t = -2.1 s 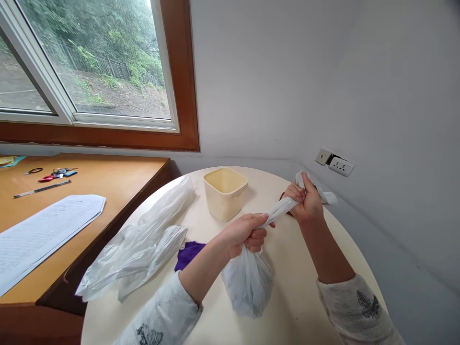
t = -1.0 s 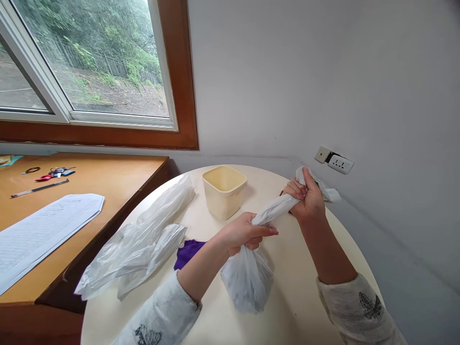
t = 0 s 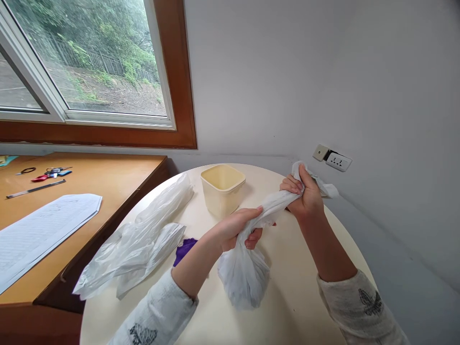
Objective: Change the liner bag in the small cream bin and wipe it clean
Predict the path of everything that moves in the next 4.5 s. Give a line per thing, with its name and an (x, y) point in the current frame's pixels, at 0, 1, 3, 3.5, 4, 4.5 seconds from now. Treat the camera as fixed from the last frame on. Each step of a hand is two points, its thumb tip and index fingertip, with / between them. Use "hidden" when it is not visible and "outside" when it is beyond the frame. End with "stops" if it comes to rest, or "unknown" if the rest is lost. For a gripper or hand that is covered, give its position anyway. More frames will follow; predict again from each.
filled white liner bag: (244, 271) (239, 266) (252, 258) (242, 267) (236, 273) (240, 264)
left hand: (264, 207)/(273, 226) (266, 215)/(264, 234) (272, 263)/(287, 203) unknown
right hand: (300, 165)/(304, 179) (273, 250)/(251, 214) unknown

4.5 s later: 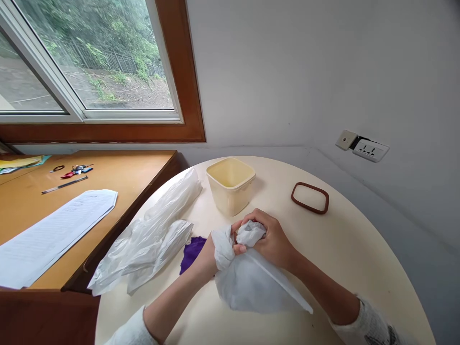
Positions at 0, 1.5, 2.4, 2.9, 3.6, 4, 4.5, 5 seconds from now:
filled white liner bag: (248, 274) (241, 314) (240, 310) (242, 288) (249, 292) (251, 288) (251, 287) (241, 275)
left hand: (250, 249)/(251, 227) (248, 281)/(253, 261) (247, 274)/(244, 275) (230, 241)/(231, 244) (236, 248)/(236, 249) (240, 250)/(239, 249) (242, 252)/(247, 244) (229, 229)/(228, 237)
right hand: (248, 240)/(243, 229) (243, 261)/(219, 263) (255, 266)/(245, 267) (252, 261)/(245, 250) (251, 256)/(253, 252) (255, 241)/(255, 244) (248, 239)/(260, 248) (244, 249)/(242, 246)

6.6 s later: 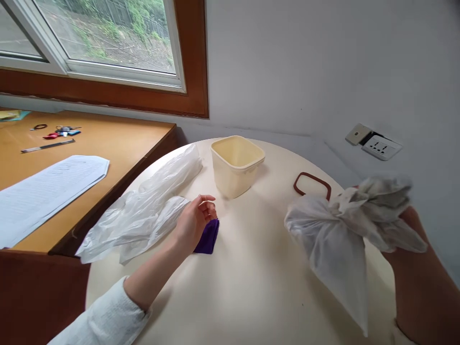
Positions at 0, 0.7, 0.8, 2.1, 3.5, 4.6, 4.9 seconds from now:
filled white liner bag: (341, 240) (354, 237) stops
left hand: (205, 196)/(213, 201) (211, 197)/(215, 201) (211, 197)/(215, 201) (215, 206)/(215, 207) (225, 217)/(228, 223) stops
right hand: (350, 203)/(334, 216) (386, 219)/(397, 197) (393, 215)/(415, 192) (269, 216)/(270, 217) (268, 224)/(269, 227) stops

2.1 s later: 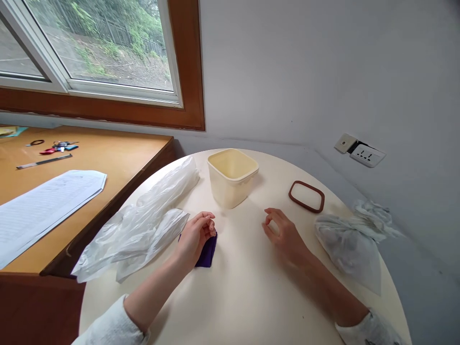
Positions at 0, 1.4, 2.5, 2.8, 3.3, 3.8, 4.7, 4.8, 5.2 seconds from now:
purple cloth: (207, 252) (207, 252) (207, 252) (207, 252) (207, 252) (207, 252) (209, 243) (216, 243) (247, 248)
left hand: (213, 217)/(213, 218) (223, 229)/(226, 234) (225, 231)/(228, 236) (223, 228)/(226, 234) (178, 204)/(165, 176) (183, 212)/(182, 185) (207, 258)/(210, 257) (213, 258)/(217, 257) (246, 241)/(244, 245)
right hand: (266, 225)/(267, 227) (265, 233)/(267, 236) (265, 233)/(267, 236) (265, 233)/(267, 237) (265, 233)/(267, 238) (265, 235)/(266, 239) (259, 242)/(257, 246) (252, 251)/(246, 246) (249, 254)/(243, 250)

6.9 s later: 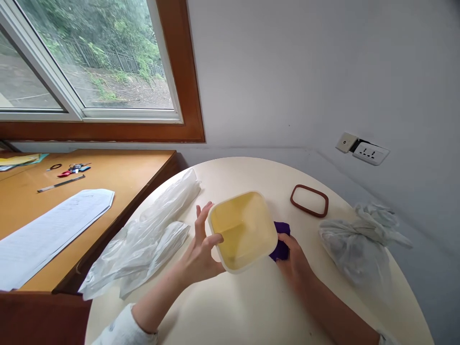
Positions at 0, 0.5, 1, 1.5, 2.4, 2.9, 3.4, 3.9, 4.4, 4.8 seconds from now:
purple cloth: (281, 241) (305, 219) (231, 234) (229, 234) (233, 213) (236, 235) (241, 271) (236, 259) (242, 234) (254, 263)
small cream bin: (241, 231) (242, 233) (243, 239) (246, 241) (247, 239) (256, 251) (252, 242) stops
left hand: (236, 257)/(225, 242) (235, 262)/(221, 244) (239, 272)/(223, 251) (240, 272)/(223, 252) (241, 269)/(226, 255) (243, 274)/(234, 273) (241, 268)/(232, 261) (245, 275)/(236, 249) (247, 274)/(232, 239) (245, 271)/(233, 239)
right hand: (274, 232)/(272, 233) (310, 215)/(308, 206) (237, 239)/(231, 236) (226, 239)/(235, 229) (240, 239)/(235, 230) unknown

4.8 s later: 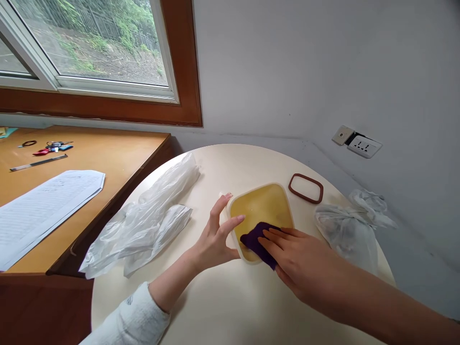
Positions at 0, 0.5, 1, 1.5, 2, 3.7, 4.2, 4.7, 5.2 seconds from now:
purple cloth: (260, 241) (244, 224) (224, 220) (236, 236) hidden (219, 211) (231, 223) (229, 199) (236, 214)
small cream bin: (259, 221) (252, 201) (244, 200) (246, 210) (249, 219) hidden (236, 198) (240, 204) (239, 205)
left hand: (251, 248)/(246, 217) (236, 228)/(218, 195) (236, 219)/(215, 193) (240, 224)/(218, 192) (239, 226)/(228, 199) unknown
right hand: (277, 260)/(257, 248) (259, 233)/(240, 223) (227, 227)/(220, 215) (247, 245)/(235, 245) (231, 222)/(226, 218) (221, 219)/(215, 197) (235, 237)/(221, 222) (222, 215)/(215, 207) (238, 227)/(229, 217)

